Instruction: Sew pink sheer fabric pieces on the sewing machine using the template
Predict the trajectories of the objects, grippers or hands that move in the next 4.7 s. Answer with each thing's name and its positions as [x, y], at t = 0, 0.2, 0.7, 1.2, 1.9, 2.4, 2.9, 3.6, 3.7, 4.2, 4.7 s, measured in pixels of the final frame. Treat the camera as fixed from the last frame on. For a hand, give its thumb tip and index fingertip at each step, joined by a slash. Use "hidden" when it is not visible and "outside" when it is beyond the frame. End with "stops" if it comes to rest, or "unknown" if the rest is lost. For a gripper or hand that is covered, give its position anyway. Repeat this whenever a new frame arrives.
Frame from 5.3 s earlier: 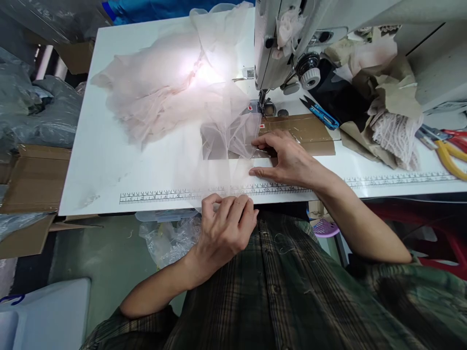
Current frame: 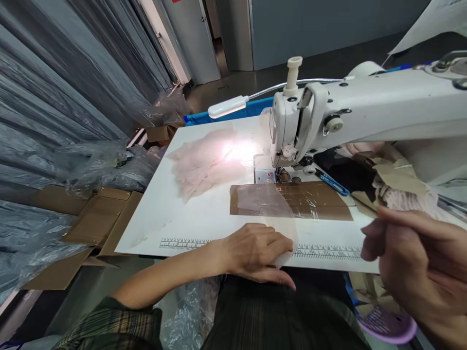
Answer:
pink sheer fabric piece: [263, 202] [270, 206] [272, 204] [261, 202] [271, 199] [267, 201] [261, 192] [269, 187] stops
left hand: [291, 269]/[288, 250] [261, 204]/[263, 200] [288, 224]/[291, 227] [238, 189]/[238, 188] [266, 192]/[269, 193] [269, 194]/[271, 195] [272, 173]/[267, 171] [271, 212]/[271, 209] [274, 220]/[274, 217] [266, 216]/[264, 216] [266, 211]/[269, 211]
right hand: [386, 224]/[372, 209] [357, 221]/[349, 204] [300, 204]/[288, 190] [284, 226]/[273, 214] [295, 190]/[290, 184] [274, 206]/[277, 216] [277, 200]/[272, 193] [289, 203]/[274, 175] [290, 200]/[274, 176] [283, 197]/[271, 189] [291, 194]/[277, 186]

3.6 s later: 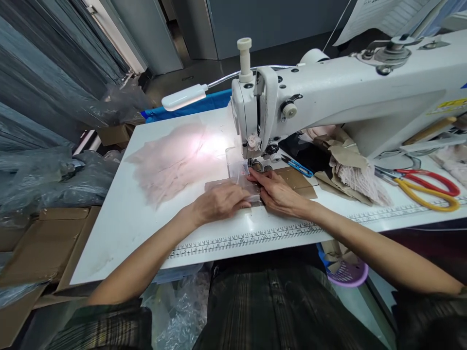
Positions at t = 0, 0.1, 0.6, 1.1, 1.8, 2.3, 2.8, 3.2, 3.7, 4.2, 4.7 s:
left hand: [247, 205]/[247, 201] [250, 213]/[250, 209] [242, 209]/[241, 210] [242, 204]/[245, 204] [240, 203]/[244, 204] [242, 204]/[245, 205] [243, 211]/[244, 200] [245, 189]/[243, 180] [245, 184]/[243, 182] [249, 188]/[246, 177] [246, 183]/[247, 171]
right hand: [263, 193]/[246, 168] [264, 190]/[246, 169] [257, 188]/[246, 181] [264, 184]/[251, 178] [264, 186]/[250, 180] [266, 188]/[252, 183] [265, 198]/[252, 193] [265, 198]/[252, 194] [265, 197]/[252, 193] [265, 198]/[251, 192] [262, 189]/[252, 182]

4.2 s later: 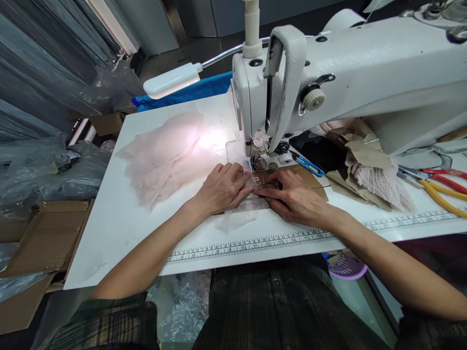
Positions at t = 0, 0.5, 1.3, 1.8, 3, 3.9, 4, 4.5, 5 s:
left hand: [252, 190]/[248, 177] [249, 183]/[249, 168] [248, 183]/[251, 167] [248, 183]/[250, 168] [247, 183]/[251, 174] [247, 184]/[251, 173] [247, 184]/[250, 173] [249, 192]/[252, 183] [249, 186]/[251, 176]
right hand: [269, 201]/[254, 194] [266, 191]/[254, 182] [265, 190]/[254, 183] [266, 190]/[253, 182] [266, 191]/[254, 183] [266, 191]/[254, 182] [266, 191]/[254, 182] [265, 191]/[255, 180] [263, 187]/[255, 174]

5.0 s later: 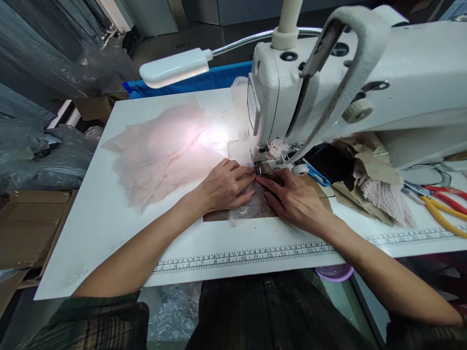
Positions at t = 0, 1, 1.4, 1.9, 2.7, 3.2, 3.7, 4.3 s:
left hand: [253, 192]/[254, 181] [248, 183]/[249, 182] [253, 202]/[258, 200] [255, 198]/[262, 196] [254, 205]/[257, 202] [252, 204]/[252, 203] [253, 205]/[252, 206] [253, 194]/[252, 192]
right hand: [267, 194]/[259, 179] [268, 207]/[252, 198] [276, 207]/[257, 204] [275, 203]/[256, 196] [274, 210]/[254, 208] stops

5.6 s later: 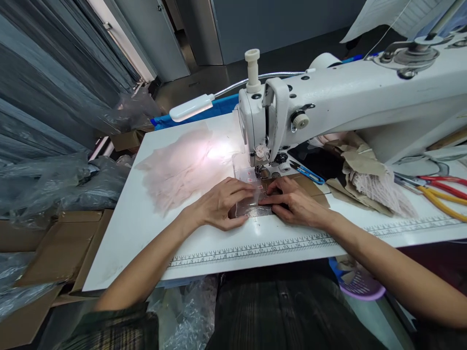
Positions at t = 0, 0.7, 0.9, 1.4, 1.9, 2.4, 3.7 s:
left hand: [252, 217]/[255, 201] [257, 201]/[257, 199] [251, 189]/[253, 188] [258, 203]/[258, 202] [258, 204]/[258, 203] [258, 205]/[259, 203] [259, 211]/[258, 202]
right hand: [274, 206]/[258, 205] [275, 203]/[258, 203] [275, 198]/[258, 194] [275, 207]/[259, 206] [275, 208]/[258, 205] [273, 196]/[259, 189] [270, 193]/[260, 188]

